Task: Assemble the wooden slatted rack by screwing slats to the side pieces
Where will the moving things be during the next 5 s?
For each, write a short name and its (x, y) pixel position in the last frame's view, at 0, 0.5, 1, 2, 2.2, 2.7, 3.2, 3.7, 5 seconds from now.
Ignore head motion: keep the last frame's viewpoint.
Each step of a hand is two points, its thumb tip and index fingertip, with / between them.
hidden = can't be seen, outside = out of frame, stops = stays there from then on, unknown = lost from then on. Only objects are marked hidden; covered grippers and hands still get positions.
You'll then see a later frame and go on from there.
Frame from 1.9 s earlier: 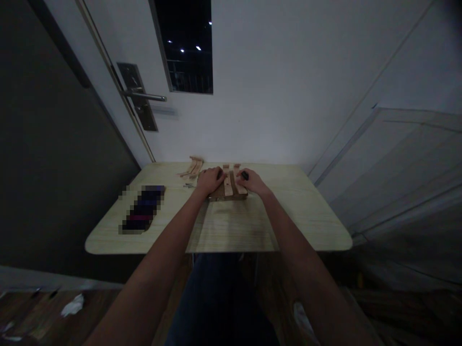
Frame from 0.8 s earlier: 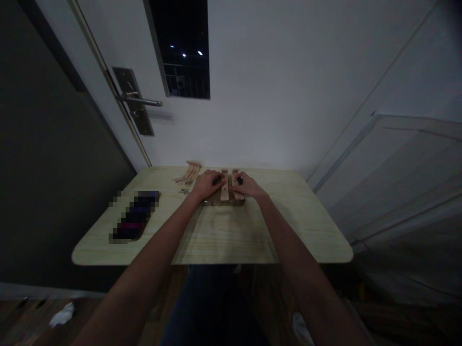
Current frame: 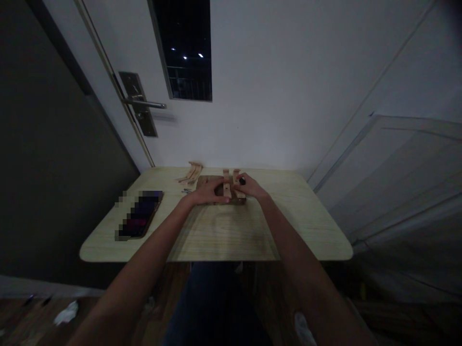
black-handled screwdriver: (242, 181) (242, 181) (242, 181) (255, 170) (253, 174) (247, 170) (245, 171) (244, 172) (244, 175)
curved light wooden slat: (196, 174) (196, 174) (196, 174) (196, 174) (196, 174) (196, 174) (195, 172) (212, 173) (216, 177)
left hand: (228, 201)/(230, 184) (224, 196)/(229, 192) (221, 197)/(230, 192) (230, 193)/(227, 180) (228, 194)/(227, 179) (208, 186)/(210, 175) (190, 182)/(196, 180) (211, 186)/(215, 183) (216, 179)/(217, 175)
right hand: (233, 187)/(236, 180) (232, 188)/(236, 181) (233, 188)/(236, 181) (247, 168)/(249, 175) (246, 173)/(250, 179) (240, 167)/(243, 174) (239, 169)/(240, 175) (237, 170)/(237, 173) (235, 179)/(237, 177)

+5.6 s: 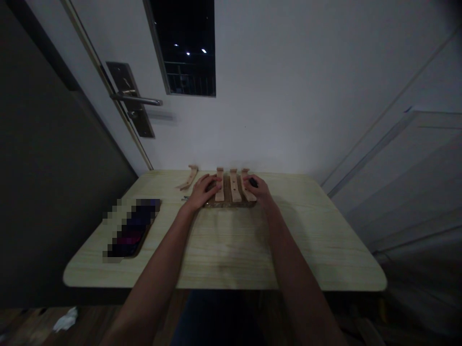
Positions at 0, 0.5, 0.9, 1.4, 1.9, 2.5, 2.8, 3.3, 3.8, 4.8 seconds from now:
black-handled screwdriver: (253, 182) (253, 181) (253, 182) (253, 182) (258, 177) (238, 168) (238, 168) (238, 168) (231, 165) (236, 159)
left hand: (219, 186)/(220, 181) (221, 186)/(223, 179) (221, 186)/(223, 178) (215, 184)/(223, 177) (219, 198)/(224, 186) (227, 201)/(225, 187) stops
right hand: (244, 183)/(244, 182) (244, 182)/(244, 183) (244, 183)/(244, 182) (244, 183)/(244, 182) (248, 175)/(246, 175) (232, 173)/(232, 168) (232, 172)/(233, 169) (232, 172)/(234, 170) (225, 168)/(223, 162) (233, 161)/(228, 159)

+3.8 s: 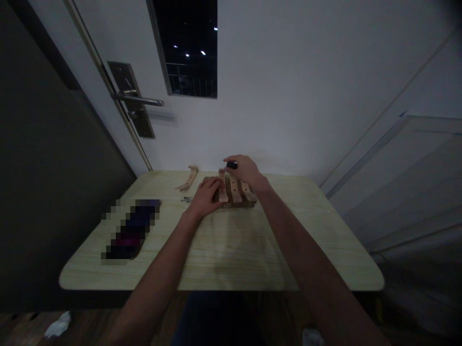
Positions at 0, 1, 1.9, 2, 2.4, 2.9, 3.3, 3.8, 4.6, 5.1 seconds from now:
black-handled screwdriver: (232, 165) (237, 160) (236, 164) (236, 160) (236, 156) (236, 160) (235, 160) (234, 161) stops
left hand: (227, 201)/(225, 190) (226, 199)/(224, 190) (226, 200)/(224, 190) (227, 201)/(224, 189) (222, 202)/(223, 192) (221, 200)/(224, 192) (221, 200)/(224, 193) (201, 189)/(208, 183) (187, 205)/(191, 205) (196, 187)/(198, 185)
right hand: (225, 169)/(223, 163) (233, 162)/(228, 160) (231, 167)/(229, 163) (230, 162)/(229, 161) (227, 146)/(228, 161) (226, 153)/(230, 168) (226, 153)/(230, 168) (225, 154)/(227, 168) (220, 161)/(221, 169) (225, 160)/(224, 167)

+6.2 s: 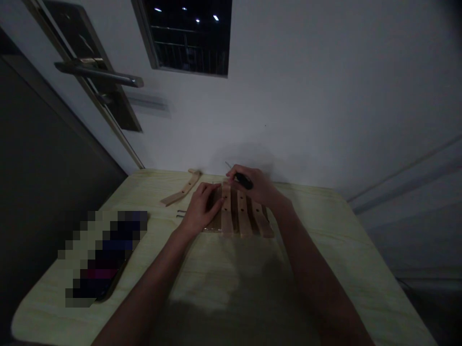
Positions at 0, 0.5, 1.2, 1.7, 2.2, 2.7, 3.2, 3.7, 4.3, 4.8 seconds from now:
black-handled screwdriver: (241, 179) (239, 181) (239, 182) (239, 181) (249, 165) (239, 179) (240, 180) (245, 171) (243, 190) (239, 185)
left hand: (223, 199)/(223, 187) (225, 203)/(224, 188) (225, 203)/(224, 189) (226, 203)/(223, 189) (206, 189)/(211, 188) (223, 201)/(222, 196) (224, 203)/(223, 196) (214, 194)/(219, 192) (214, 193)/(217, 189) (221, 188)/(227, 188)
right hand: (227, 182)/(232, 183) (228, 185)/(232, 186) (229, 186)/(232, 187) (228, 186)/(232, 187) (236, 164)/(237, 162) (226, 183)/(230, 183) (227, 184)/(230, 185) (229, 170)/(229, 172) (222, 189)/(221, 193) (226, 186)/(223, 187)

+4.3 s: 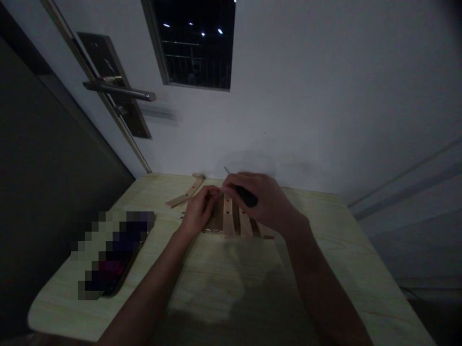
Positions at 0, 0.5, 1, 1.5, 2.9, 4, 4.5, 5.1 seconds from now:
black-handled screwdriver: (243, 193) (241, 189) (241, 189) (239, 193) (243, 168) (235, 175) stops
left hand: (217, 196)/(220, 193) (224, 192)/(229, 192) (225, 193)/(226, 196) (227, 194)/(226, 197) (228, 198)/(231, 198) (227, 201)/(227, 199) (226, 200)/(225, 200) (226, 201)/(224, 202)
right hand: (224, 192)/(224, 196) (228, 189)/(226, 191) (224, 191)/(231, 192) (228, 193)/(228, 195) (229, 171)/(234, 181) (227, 184)/(230, 179) stops

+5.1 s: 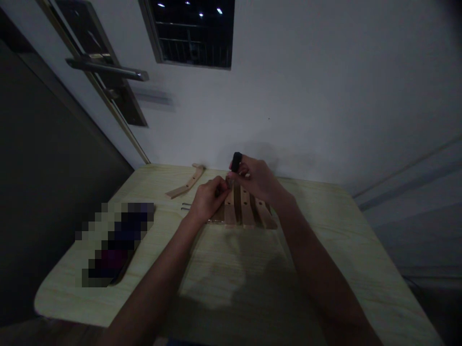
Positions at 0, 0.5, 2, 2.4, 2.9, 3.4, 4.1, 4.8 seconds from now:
right hand: (228, 175)/(231, 171) (225, 176)/(231, 166) (226, 171)/(220, 157) (230, 170)/(225, 156) stops

